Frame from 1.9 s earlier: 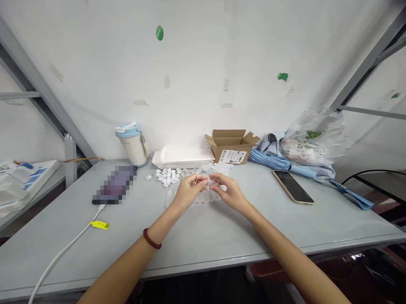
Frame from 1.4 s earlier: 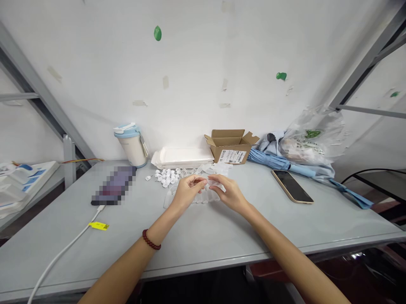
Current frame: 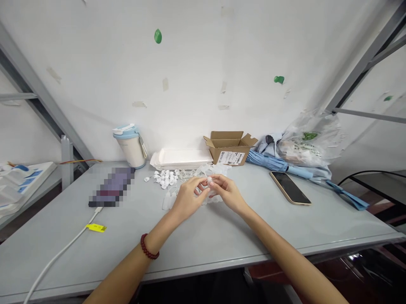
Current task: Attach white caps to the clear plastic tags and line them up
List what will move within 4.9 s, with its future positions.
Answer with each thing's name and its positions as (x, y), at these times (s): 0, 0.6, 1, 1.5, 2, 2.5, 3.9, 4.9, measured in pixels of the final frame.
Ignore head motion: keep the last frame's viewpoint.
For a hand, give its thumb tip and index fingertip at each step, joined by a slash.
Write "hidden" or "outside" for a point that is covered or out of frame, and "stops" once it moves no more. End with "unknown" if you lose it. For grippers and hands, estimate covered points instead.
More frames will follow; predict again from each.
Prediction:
small translucent plastic dropper bottle: (208, 183) (203, 217) (198, 223) (164, 231) stops
left hand: (209, 188)/(211, 182) (202, 225)/(205, 208) (200, 231)/(202, 214) (157, 242)/(172, 225) (158, 236)/(170, 218) (158, 238)/(171, 218) (178, 177)/(189, 173) (187, 175)/(193, 173)
right hand: (210, 182)/(206, 179) (203, 206)/(197, 206) (198, 216)/(191, 213) (183, 266)/(173, 229) (178, 284)/(167, 236) (178, 285)/(166, 236) (207, 176)/(202, 176) (213, 173)/(210, 169)

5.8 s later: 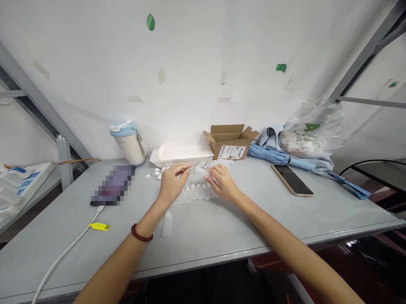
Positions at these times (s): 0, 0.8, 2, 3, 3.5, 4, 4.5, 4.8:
small translucent plastic dropper bottle: (204, 171) (202, 171) (206, 174) (195, 195) (179, 232) (173, 225) (173, 226) (176, 224)
left hand: (189, 169)/(193, 167) (193, 173)/(198, 171) (205, 180)/(206, 170) (197, 201)/(197, 185) (178, 240)/(185, 219) (170, 233)/(182, 215) (171, 233)/(182, 213) (187, 181)/(195, 179)
right hand: (206, 177)/(204, 173) (207, 176)/(203, 168) (207, 172)/(202, 171) (195, 190)/(194, 190) (184, 228)/(181, 230) (184, 227)/(179, 223) (184, 228)/(178, 224) (200, 187)/(195, 188)

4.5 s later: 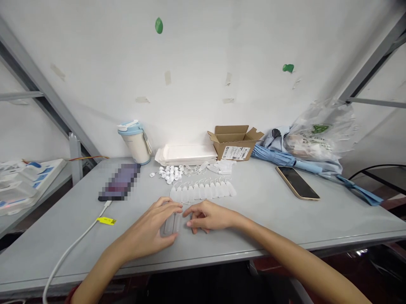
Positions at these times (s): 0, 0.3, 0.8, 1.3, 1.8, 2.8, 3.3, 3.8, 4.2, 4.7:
small translucent plastic dropper bottle: hidden hidden hidden hidden (206, 162) (208, 167) (202, 173) (203, 174) stops
left hand: (174, 230)/(185, 212) (191, 180)/(198, 178) (192, 176)/(201, 176) (186, 172)/(196, 167) (188, 167)/(193, 160) (194, 165)/(199, 164) (197, 169)/(201, 166) (199, 171)/(205, 170) (201, 171)/(204, 167) (210, 180)/(210, 166)
right hand: (187, 226)/(181, 222) (203, 186)/(199, 187) (214, 174)/(211, 171) (211, 165)/(202, 165) (212, 164)/(205, 164) (211, 170)/(209, 162) (206, 176)/(203, 167) (206, 177)/(203, 168) (206, 174)/(203, 167) (208, 171)/(203, 169)

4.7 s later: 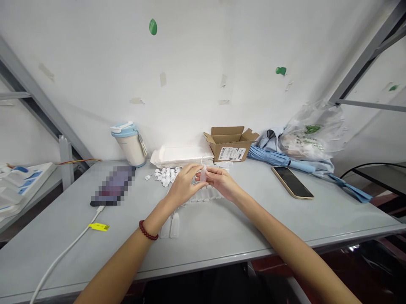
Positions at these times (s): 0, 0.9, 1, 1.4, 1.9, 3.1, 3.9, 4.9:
small translucent plastic dropper bottle: (203, 175) (203, 182) (198, 186) (187, 231) (184, 226) stops
small translucent plastic dropper bottle: hidden hidden hidden hidden hidden hidden (199, 176) (225, 160)
left hand: (207, 182)/(207, 167) (204, 188)/(207, 175) (201, 192)/(204, 178) (189, 242)/(193, 222) (182, 237)/(190, 224) (197, 169)/(204, 170) (183, 174)/(191, 175) (201, 170)/(203, 171)
right hand: (205, 173)/(199, 170) (203, 176)/(198, 177) (200, 180)/(196, 183) (191, 226)/(196, 232) (189, 228)/(196, 232) (213, 172)/(209, 171) (203, 175)/(198, 175) (222, 161)/(222, 159)

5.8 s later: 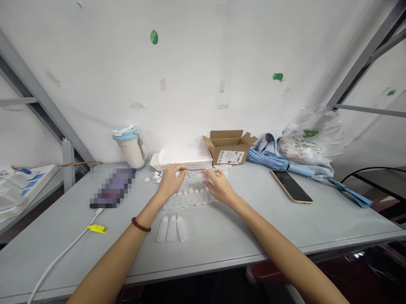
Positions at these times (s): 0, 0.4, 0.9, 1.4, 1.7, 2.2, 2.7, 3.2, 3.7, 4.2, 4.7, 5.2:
small translucent plastic dropper bottle: (205, 175) (200, 176) (199, 177) (198, 177) (199, 177) (202, 177) (205, 174) (205, 177) (197, 213) (189, 231) stops
left hand: (185, 170)/(189, 170) (191, 174)/(195, 173) (193, 174)/(197, 175) (194, 171)/(195, 173) (195, 173)/(197, 175) (198, 177)/(203, 173) (200, 179)/(207, 172) (205, 185)/(206, 171) (200, 219)/(201, 202) (189, 239)/(193, 222) (175, 242)/(174, 215) (181, 242)/(176, 213)
right hand: (205, 180)/(199, 173) (205, 181)/(198, 172) (204, 182)/(198, 176) (203, 182)/(196, 175) (203, 182)/(198, 172) (203, 181)/(201, 172) (203, 176)/(205, 172) (203, 175)/(205, 172) (195, 207)/(198, 208) (191, 228)/(196, 230) (188, 236)/(196, 232) (189, 232)/(196, 230)

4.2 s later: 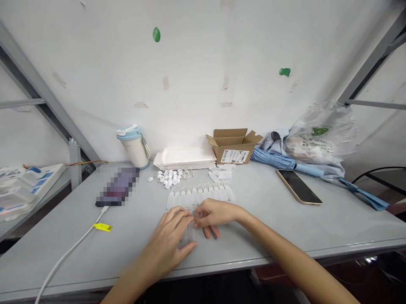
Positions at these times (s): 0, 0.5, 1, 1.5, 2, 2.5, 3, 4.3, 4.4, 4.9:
left hand: (193, 240)/(196, 222) (178, 242)/(177, 215) (185, 242)/(180, 213) (184, 238)/(177, 212) (183, 240)/(177, 208) (184, 239)/(178, 210) (185, 239)/(179, 207) (179, 185)/(191, 180) (180, 184)/(191, 178) (180, 178)/(186, 164)
right hand: (195, 229)/(200, 231) (192, 237)/(199, 233) (193, 233)/(200, 231) (191, 233)/(199, 231) (194, 233)/(201, 230) (196, 246)/(210, 239) (195, 247)/(210, 242) (214, 177)/(214, 187) (214, 176)/(215, 187) (213, 176)/(207, 175)

